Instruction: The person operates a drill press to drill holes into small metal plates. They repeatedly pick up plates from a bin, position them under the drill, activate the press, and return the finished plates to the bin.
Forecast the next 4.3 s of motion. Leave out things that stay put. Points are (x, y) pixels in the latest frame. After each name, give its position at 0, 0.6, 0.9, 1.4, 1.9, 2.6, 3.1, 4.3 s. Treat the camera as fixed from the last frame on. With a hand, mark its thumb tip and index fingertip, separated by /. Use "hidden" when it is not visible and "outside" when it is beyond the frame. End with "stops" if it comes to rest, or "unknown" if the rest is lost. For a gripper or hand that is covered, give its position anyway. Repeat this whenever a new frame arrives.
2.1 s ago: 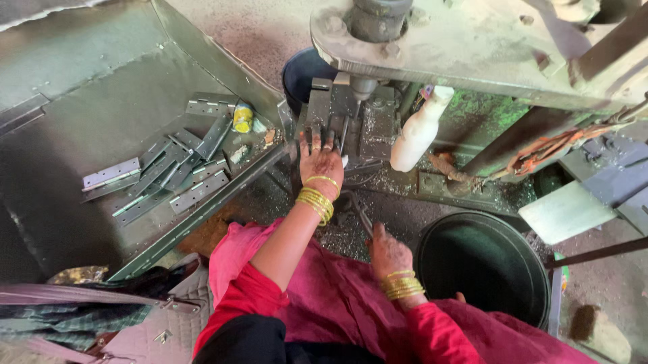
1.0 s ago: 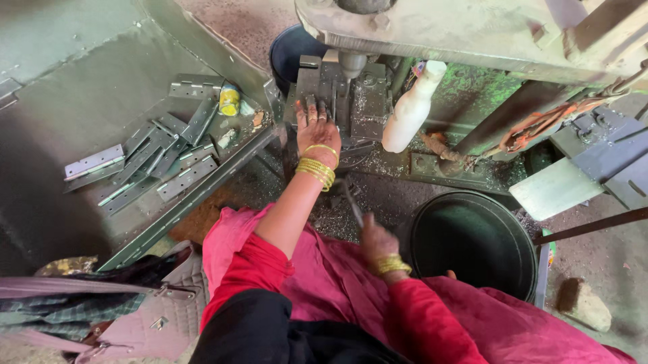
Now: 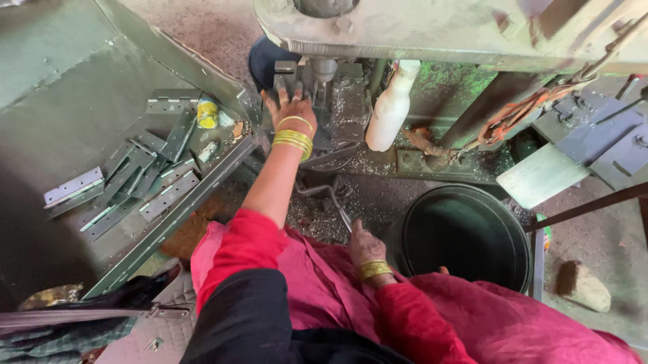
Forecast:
bent metal press lever: (340, 209) (337, 205) (335, 204) (321, 199) (318, 184) (336, 198) (336, 205) (335, 205)
steel hinge plate: (312, 89) (311, 90) (310, 92) (294, 109) (279, 105) (306, 123) (308, 113) (310, 101)
left hand: (305, 112)/(305, 99) (303, 110)/(302, 100) (301, 105)/(300, 97) (300, 115)/(297, 100) (273, 108)/(266, 100) (314, 142)/(300, 137) (315, 137)/(305, 131) (303, 131)/(300, 128)
right hand: (355, 231)/(359, 218) (351, 232)/(356, 219) (350, 230)/(356, 222) (336, 232)/(339, 225) (326, 212)/(330, 203) (347, 222)/(350, 209) (346, 226)/(350, 221) (345, 227)/(352, 223)

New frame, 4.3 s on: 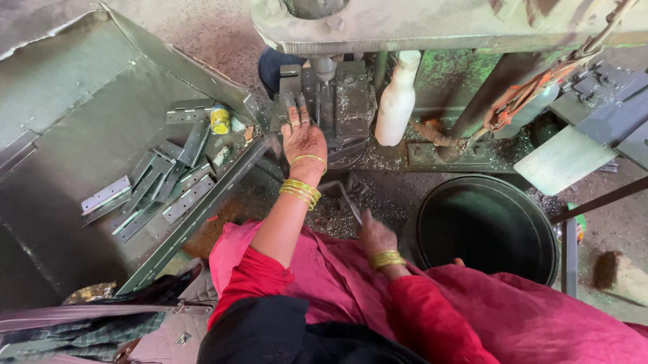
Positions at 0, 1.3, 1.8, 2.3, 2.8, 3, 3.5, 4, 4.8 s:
bent metal press lever: (349, 202) (353, 205) (350, 185) (350, 183) (350, 189) (348, 186) (349, 189) (354, 197) (353, 202)
steel hinge plate: (317, 101) (317, 87) (316, 86) (316, 86) (316, 86) (316, 86) (316, 86) hidden hidden
steel hinge plate: hidden hidden hidden (205, 145) (206, 153) (283, 130) (319, 128) (321, 115) (318, 96)
left hand: (312, 131)/(309, 128) (312, 107)/(308, 99) (223, 163)/(213, 150) (196, 141)/(202, 144) (196, 163)/(189, 157) (261, 138)/(260, 130) (319, 145)/(319, 143) (322, 145)/(317, 141) (322, 115)/(314, 114)
right hand: (360, 225)/(367, 219) (361, 228)/(369, 223) (362, 194)/(367, 186) (368, 199)/(370, 193) (359, 200)/(365, 195) (360, 205)/(362, 197) (349, 213)/(364, 193) (363, 224)/(371, 214) (355, 222)/(365, 218)

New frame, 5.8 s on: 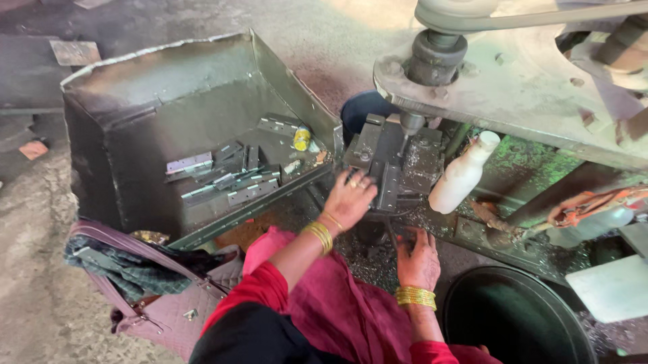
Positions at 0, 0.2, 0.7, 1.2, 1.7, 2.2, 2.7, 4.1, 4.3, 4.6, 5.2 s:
bent metal press lever: (391, 232) (391, 231) (389, 231) (385, 252) (383, 252) (381, 253) (378, 250) (400, 205) stops
steel hinge plate: (386, 185) (392, 154) (381, 171) (385, 159) (390, 151) (392, 143) (393, 139) stops
left hand: (370, 200)/(374, 186) (387, 159)/(388, 149) (387, 197)/(376, 183) (384, 183)/(379, 174) (384, 178)/(379, 168) (379, 168)/(378, 164) (379, 155)/(378, 147) (301, 177)/(293, 176) unknown
right hand: (402, 236)/(410, 229) (401, 239)/(407, 235) (396, 243)/(402, 239) (381, 273)/(391, 275) (379, 270)/(391, 267) (378, 273)/(389, 273) (378, 275)/(387, 273) (363, 314)/(365, 301) (364, 328)/(371, 316) (377, 337)/(373, 314) (384, 335)/(378, 316)

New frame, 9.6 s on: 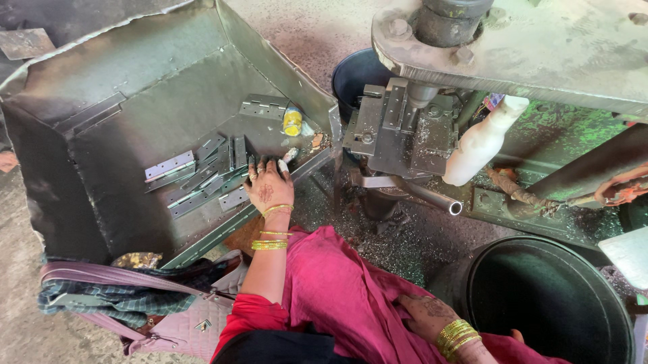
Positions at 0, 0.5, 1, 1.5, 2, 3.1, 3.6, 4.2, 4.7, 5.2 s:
right hand: (410, 318)/(400, 298) (409, 319)/(399, 299) (410, 315)/(399, 298) (409, 317)/(399, 295) (409, 317)/(398, 296) (408, 315)/(398, 296) (407, 313)/(397, 297) (409, 305)/(400, 285) (435, 214)/(438, 197) (446, 198)/(445, 189)

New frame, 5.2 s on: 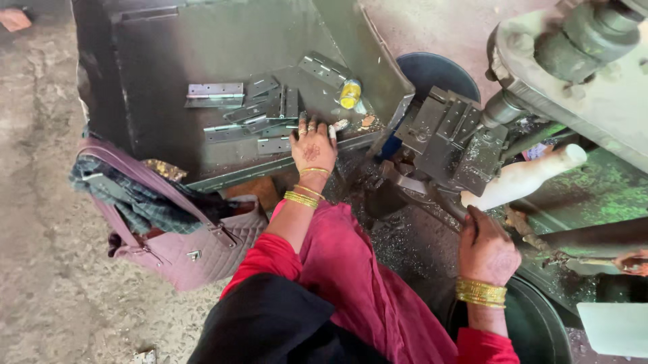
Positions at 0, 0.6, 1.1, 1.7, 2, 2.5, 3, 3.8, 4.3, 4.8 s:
bent metal press lever: (440, 199) (423, 219) (419, 221) (414, 220) (414, 226) (412, 225) (413, 223) (406, 221) (397, 228) (398, 227)
steel hinge plate: (290, 102) (288, 99) (279, 105) (376, 133) (438, 166) (439, 158) (439, 152) (441, 139) (444, 143) (450, 134)
left hand: (331, 139)/(322, 127) (298, 114)/(284, 95) (285, 101)/(282, 104) (349, 130)/(357, 112) (419, 182)/(428, 168) (415, 183)/(423, 167) (417, 178)/(424, 160) (420, 166)/(417, 158) (423, 172)/(415, 159) (427, 163)/(414, 156)
right hand: (469, 218)/(470, 210) (436, 250)/(442, 242) (432, 248)/(438, 244) (429, 248)/(433, 244) (428, 250)/(431, 244) (429, 249)/(431, 244) (429, 249)/(432, 243) (416, 251)/(426, 236) (402, 260)/(407, 257) (398, 260)/(409, 255)

